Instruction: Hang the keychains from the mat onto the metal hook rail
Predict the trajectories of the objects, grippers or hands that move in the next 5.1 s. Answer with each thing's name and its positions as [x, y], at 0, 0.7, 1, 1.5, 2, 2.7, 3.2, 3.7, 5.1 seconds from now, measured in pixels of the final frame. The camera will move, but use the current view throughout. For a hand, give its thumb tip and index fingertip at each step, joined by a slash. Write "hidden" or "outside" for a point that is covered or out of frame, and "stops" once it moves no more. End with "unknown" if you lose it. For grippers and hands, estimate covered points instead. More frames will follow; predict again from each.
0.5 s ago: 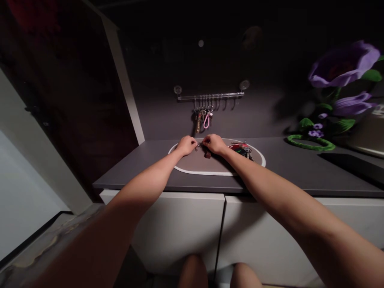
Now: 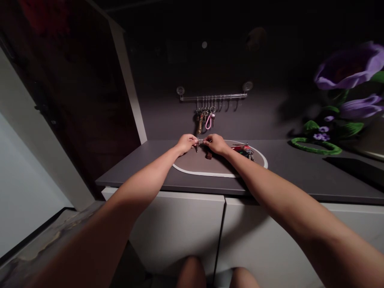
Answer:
small silver key bunch: [197, 146] [199, 142] [201, 141] [206, 136] [217, 116] [214, 114] [216, 117] stops
left hand: [198, 140]/[198, 142] [199, 135]/[199, 135] [200, 134]/[200, 135] [204, 137]/[203, 136] [203, 139]/[204, 142] [202, 140]/[204, 143] [201, 140]/[203, 144] [199, 142]/[202, 144] [203, 148]/[202, 148]
right hand: [204, 142]/[203, 143] [202, 136]/[201, 136] [201, 136]/[203, 136] [207, 130]/[209, 131] [219, 109]/[220, 110] [217, 110]/[216, 109] [217, 114]/[218, 113] [216, 114]/[217, 112] [215, 139]/[213, 137]

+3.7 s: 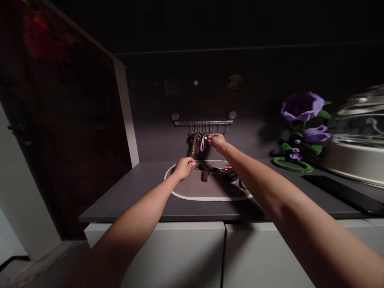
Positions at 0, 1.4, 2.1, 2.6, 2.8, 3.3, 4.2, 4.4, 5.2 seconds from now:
keys with brown leather fob: [205, 174] [205, 174] [202, 173] [199, 171] [199, 169] [200, 167] [207, 163] [209, 158] [210, 143]
left hand: [193, 163]/[196, 166] [197, 169]/[196, 170] [194, 165]/[193, 165] [194, 155]/[194, 156] [195, 153]/[195, 153] [199, 149]/[197, 150] [200, 150]/[199, 149] [202, 152]/[201, 152] [203, 162]/[205, 164]
right hand: [207, 138]/[208, 136] [208, 160]/[205, 158] [206, 163]/[204, 162] [204, 163]/[203, 163] [204, 162]/[202, 161] [204, 155]/[200, 152] [208, 150]/[209, 151] [212, 146]/[213, 148] [214, 130]/[213, 131]

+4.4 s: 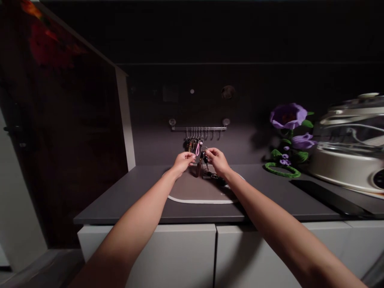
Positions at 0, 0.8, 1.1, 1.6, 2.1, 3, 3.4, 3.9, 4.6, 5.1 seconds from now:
keys with brown leather fob: [202, 162] [205, 148] [204, 148] stops
left hand: [196, 156]/[195, 156] [198, 166]/[199, 168] [197, 166]/[199, 167] [197, 166]/[198, 168] [197, 167]/[198, 168] [198, 165]/[199, 166] [204, 166]/[206, 166] [204, 168]/[204, 166] [202, 170]/[202, 171] [202, 166]/[203, 167]
right hand: [205, 150]/[206, 152] [209, 136]/[208, 136] [208, 137]/[207, 137] [207, 140]/[206, 140] [207, 143]/[207, 141] [211, 150]/[210, 145] [215, 162]/[212, 161] [214, 168]/[210, 168] stops

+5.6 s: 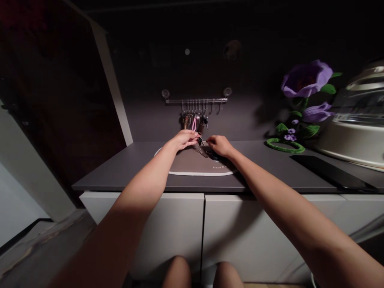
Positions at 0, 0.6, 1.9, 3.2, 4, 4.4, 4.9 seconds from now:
metal keys with clasp: [202, 146] [201, 144] [210, 121] stops
left hand: [197, 136]/[198, 135] [199, 132]/[200, 131] [203, 137]/[202, 138] [202, 137]/[202, 138] [208, 140]/[208, 139] [216, 148]/[215, 145] [222, 159]/[219, 154]
right hand: [209, 142]/[205, 142] [205, 135]/[203, 134] [214, 111]/[215, 114] [212, 113]/[211, 114] [211, 118]/[211, 116] [221, 129]/[221, 128] [229, 140]/[228, 140]

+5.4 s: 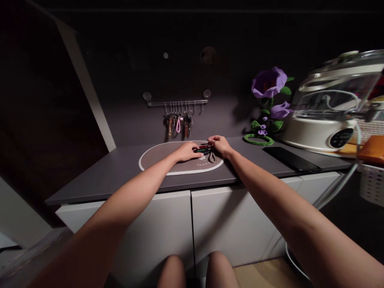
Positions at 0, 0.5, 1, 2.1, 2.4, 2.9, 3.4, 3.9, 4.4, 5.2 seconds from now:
black-green car fob with strap: [205, 150] [202, 149] [195, 140] [191, 135] [194, 137] [198, 136] [198, 127] [195, 121] stops
left hand: [204, 155]/[201, 154] [198, 142]/[195, 146] [190, 129]/[187, 138] [182, 127]/[187, 136] [186, 131]/[190, 139] [190, 133]/[194, 143] [188, 134]/[190, 138] [188, 133]/[191, 137] [189, 134]/[192, 137] [194, 138]/[196, 140]
right hand: [208, 140]/[208, 140] [207, 140]/[207, 140] [202, 139]/[203, 139] [202, 135]/[203, 137] [205, 131]/[206, 133] [206, 123]/[207, 128] [201, 112]/[203, 117] [197, 104]/[199, 110] [198, 107]/[198, 113] [205, 121]/[205, 119]

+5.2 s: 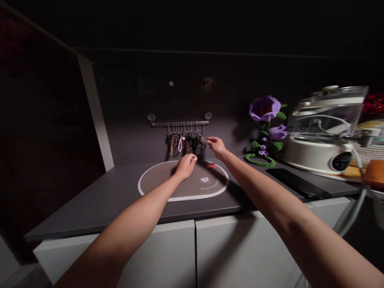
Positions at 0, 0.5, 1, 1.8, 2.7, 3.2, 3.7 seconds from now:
key with red tag: [211, 166] [211, 166] [209, 166] [206, 166] [210, 147] [208, 133] [207, 137]
left hand: [195, 158]/[197, 160] [197, 163]/[199, 165] [197, 166]/[199, 168] [198, 165]/[199, 168] [195, 161]/[197, 163] stops
right hand: [206, 141]/[206, 139] [215, 161]/[214, 163] [212, 162]/[214, 164] [209, 159]/[208, 161] [207, 141]/[208, 143] [206, 126]/[207, 128] [206, 131]/[205, 131]

